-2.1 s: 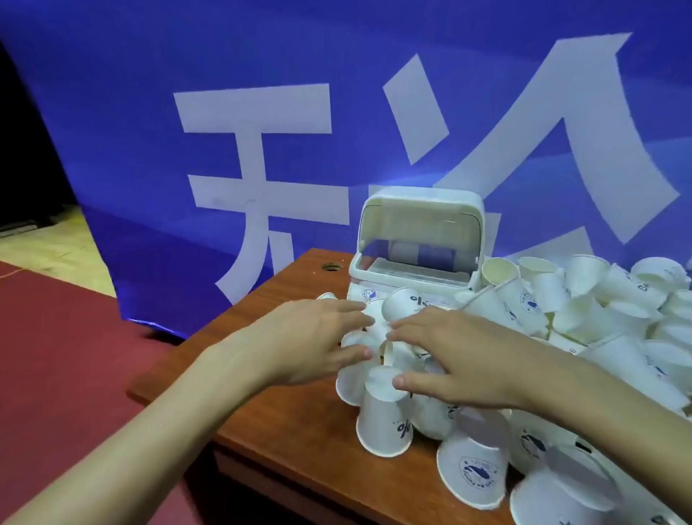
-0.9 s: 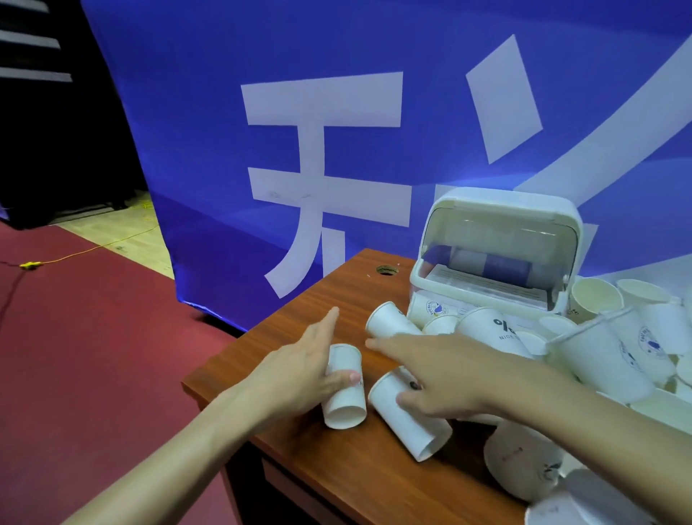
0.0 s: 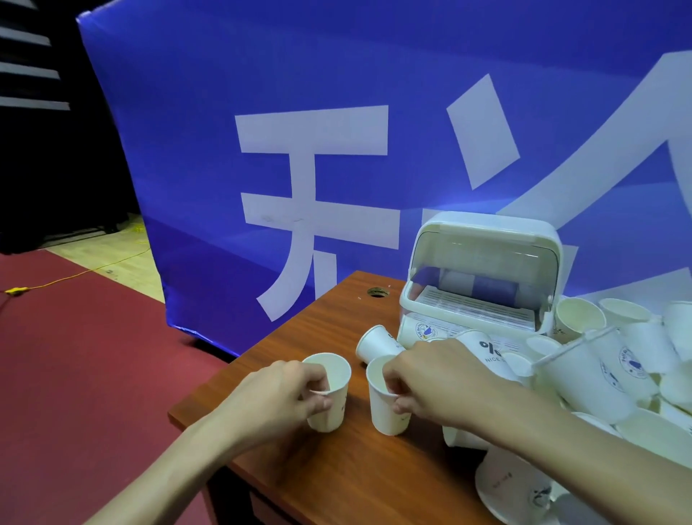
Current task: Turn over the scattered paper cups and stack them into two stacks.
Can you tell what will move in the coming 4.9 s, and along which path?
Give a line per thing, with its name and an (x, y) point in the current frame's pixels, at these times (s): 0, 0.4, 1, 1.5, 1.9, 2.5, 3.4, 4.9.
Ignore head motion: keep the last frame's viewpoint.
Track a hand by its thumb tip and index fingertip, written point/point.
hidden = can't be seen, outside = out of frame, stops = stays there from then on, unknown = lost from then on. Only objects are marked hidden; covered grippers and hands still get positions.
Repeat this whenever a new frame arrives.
white paper cup with percent sign: (377, 344) (377, 344) (386, 347) (391, 321) (336, 300) (335, 368) (359, 370) (359, 370)
white paper cup with percent sign: (483, 353) (484, 364) (485, 378) (487, 357) (424, 310) (389, 361) (399, 372) (399, 372)
left hand: (331, 394)/(319, 396) (349, 338)/(331, 339) (389, 318)/(376, 306) (389, 302)/(384, 298) (336, 283)/(330, 278) (339, 383)/(323, 390) (373, 351)/(364, 344) (416, 283)/(411, 263)
right hand: (391, 396)/(395, 385) (392, 349)/(398, 335) (444, 341)/(444, 314) (447, 322)/(458, 317) (420, 296)/(417, 295) (383, 352)/(390, 357) (416, 342)/(413, 326) (488, 305)/(478, 302)

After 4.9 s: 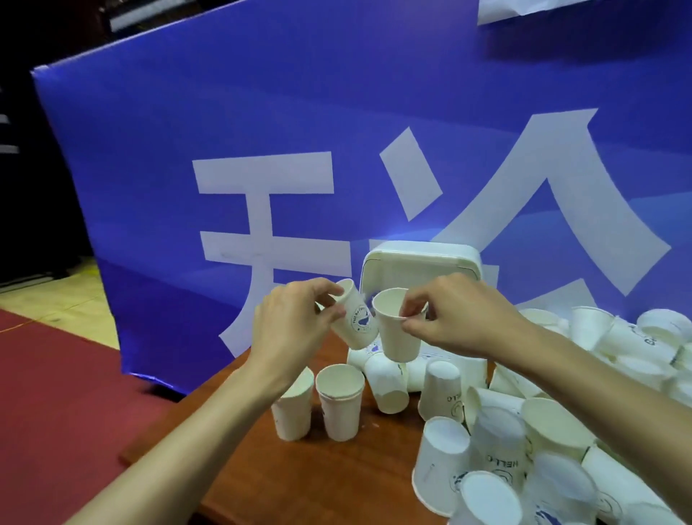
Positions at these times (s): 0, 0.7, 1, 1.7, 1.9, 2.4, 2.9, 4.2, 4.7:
white paper cup with blue logo: (353, 316) (297, 374) (298, 377) (300, 376) (303, 375) (301, 378) (301, 378) (301, 378) hidden
white paper cup: (396, 325) (333, 345) (335, 377) (330, 380) (333, 382) (343, 378) (343, 378) (343, 378) hidden
white paper cup with blue logo: hidden hidden hidden hidden hidden hidden outside (389, 325) (290, 352)
white paper cup with percent sign: hidden hidden hidden hidden hidden outside outside (433, 309) (334, 355)
left hand: (345, 302)/(341, 285) (295, 378)/(295, 374) (297, 393)/(300, 388) (299, 390)/(307, 390) (300, 391)/(294, 405) (577, 349)/(556, 349) outside/(660, 404) (392, 319)/(385, 310) (289, 351)/(283, 346)
right hand: (403, 316)/(398, 315) (328, 333)/(331, 330) (334, 380)/(340, 382) (327, 382)/(330, 388) (327, 380)/(331, 383) (631, 347)/(621, 354) outside (443, 308)/(442, 309) (345, 358)/(339, 354)

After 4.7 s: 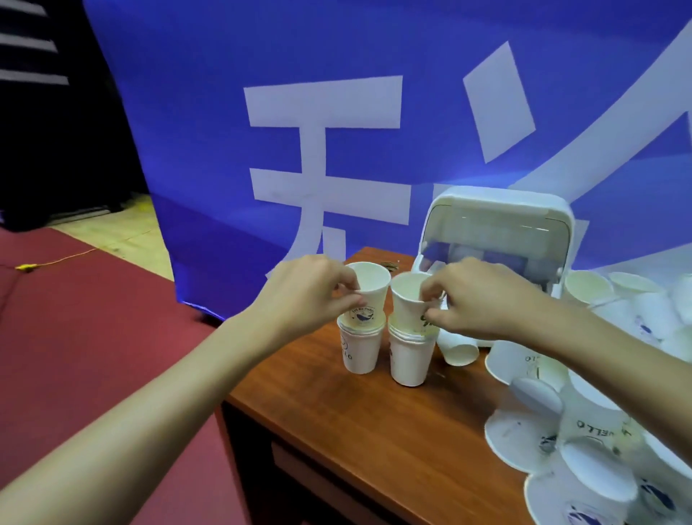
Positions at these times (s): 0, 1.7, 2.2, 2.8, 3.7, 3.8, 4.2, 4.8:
white paper cup with percent sign: (412, 302) (413, 324) (413, 324) (413, 324) hidden hidden hidden hidden
white paper cup with blue logo: hidden hidden (440, 294) (452, 219) (382, 285) (381, 289) (380, 308) (388, 307)
white paper cup with blue logo: hidden hidden (476, 322) (485, 253) (423, 278) (425, 280) (427, 296) (417, 321)
right hand: (425, 306)/(416, 302) (488, 309)/(476, 293) (481, 308)/(469, 303) (492, 247)/(484, 247) (435, 265)/(423, 263) (435, 268)/(423, 265) (439, 280)/(424, 276) (427, 319)/(420, 322)

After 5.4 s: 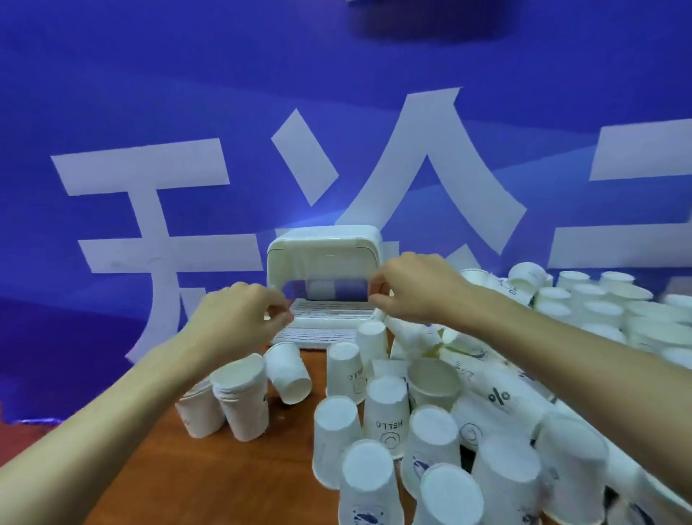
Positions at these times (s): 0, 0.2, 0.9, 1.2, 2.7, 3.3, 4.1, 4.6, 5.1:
white paper cup with blue logo: (414, 330) (414, 330) (423, 320) (420, 308) (182, 341) (203, 365) (194, 364) stops
white paper cup with blue logo: hidden (473, 335) (470, 340) (469, 318) (227, 353) (233, 367) (242, 363) stops
left hand: (294, 311)/(285, 317) (397, 305)/(387, 301) (418, 303)/(413, 296) (416, 285)/(413, 283) (171, 330)/(172, 327) (196, 375)/(197, 386) (384, 320)/(378, 318) (380, 340)/(384, 318) (395, 347)/(380, 317)
right hand: (376, 293)/(376, 300) (467, 305)/(455, 301) (471, 325)/(456, 326) (467, 295)/(459, 299) (228, 337)/(222, 335) (252, 371)/(246, 383) (472, 302)/(464, 304) (459, 315)/(451, 303) (435, 316)/(437, 293)

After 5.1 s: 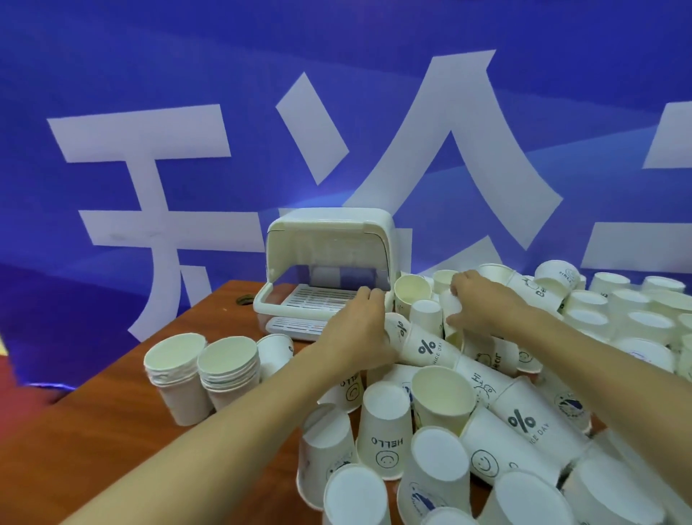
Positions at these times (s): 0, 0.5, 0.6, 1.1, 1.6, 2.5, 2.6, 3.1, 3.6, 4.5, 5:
white paper cup with percent sign: (394, 332) (395, 336) (391, 338) (374, 349) (375, 329) (100, 318) (100, 325) (156, 354) (164, 352) (152, 345) (152, 345)
white paper cup with blue logo: (453, 311) (456, 306) (460, 307) (457, 297) (437, 302) (208, 303) (208, 308) (214, 349) (223, 353) (233, 352) (233, 352)
white paper cup with percent sign: (275, 353) (275, 353) (275, 353) (275, 353) (275, 353) (275, 353) (275, 353) (275, 353) (275, 353) (276, 371) (274, 333)
white paper cup with HELLO smiley: (345, 392) (345, 392) (345, 392) (345, 392) (345, 392) (345, 392) (345, 392) (345, 392) (345, 392) (315, 344) (336, 360)
left hand: (401, 349)/(386, 314) (405, 332)/(410, 303) (402, 332)/(406, 314) (388, 322)/(388, 309) (379, 311)/(377, 305) (121, 296)/(130, 289) (123, 303)/(132, 296) (171, 359)/(172, 361) (177, 359)/(169, 371) (281, 346)/(276, 332) (280, 333)/(280, 326)
right hand: (450, 316)/(454, 289) (443, 316)/(460, 279) (444, 303)/(468, 273) (455, 312)/(472, 285) (428, 299)/(440, 283) (210, 299)/(203, 293) (209, 303)/(200, 301) (203, 363)/(216, 368) (212, 370)/(218, 372) (319, 363)/(316, 317) (315, 361)/(308, 317)

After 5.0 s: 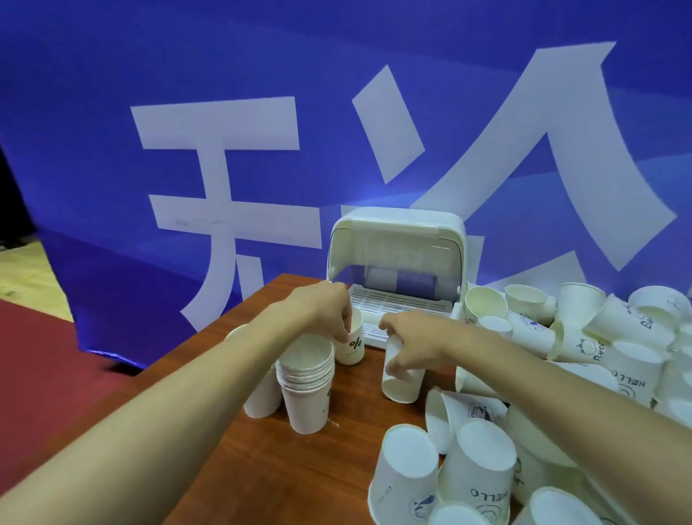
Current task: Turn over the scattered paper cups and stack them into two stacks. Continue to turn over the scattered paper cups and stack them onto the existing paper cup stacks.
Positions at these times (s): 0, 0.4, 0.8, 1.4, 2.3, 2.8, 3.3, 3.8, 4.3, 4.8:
white paper cup: (263, 399) (263, 399) (263, 399) (263, 399) (298, 404) (306, 435) stops
white paper cup with percent sign: (307, 412) (307, 412) (307, 412) (307, 412) (362, 389) (368, 386) stops
white paper cup with percent sign: (349, 338) (342, 309) (237, 293) (221, 341) (295, 355) (310, 399) (310, 399) (310, 399) (310, 399) hidden
white paper cup with HELLO smiley: (402, 371) (385, 348) (304, 288) (297, 331) (358, 332) (370, 334) (370, 334) (370, 334) (370, 334) hidden
white paper cup with blue logo: (404, 475) (404, 475) (404, 475) (404, 475) (404, 475) (404, 475) (384, 424) (359, 459) (330, 281) (312, 310)
white paper cup with blue logo: (460, 415) (460, 415) (460, 415) (460, 415) (460, 415) (460, 415) (433, 401) (412, 399) (396, 267) (369, 306)
left hand: (348, 337)/(347, 330) (342, 287)/(335, 285) (250, 262)/(254, 258) (246, 317)/(247, 314) (282, 349)/(294, 347) (346, 373)/(363, 347) (385, 468)/(391, 396) (384, 444)/(375, 397) (331, 272)/(322, 276) (313, 316)/(308, 309)
right hand: (385, 371)/(376, 323) (385, 334)/(385, 322) (326, 281)/(326, 280) (305, 320)/(306, 311) (370, 340)/(372, 346) (414, 348)/(418, 353) (452, 399)/(432, 399) (426, 404)/(424, 398) (412, 275)/(415, 276) (376, 301)/(378, 299)

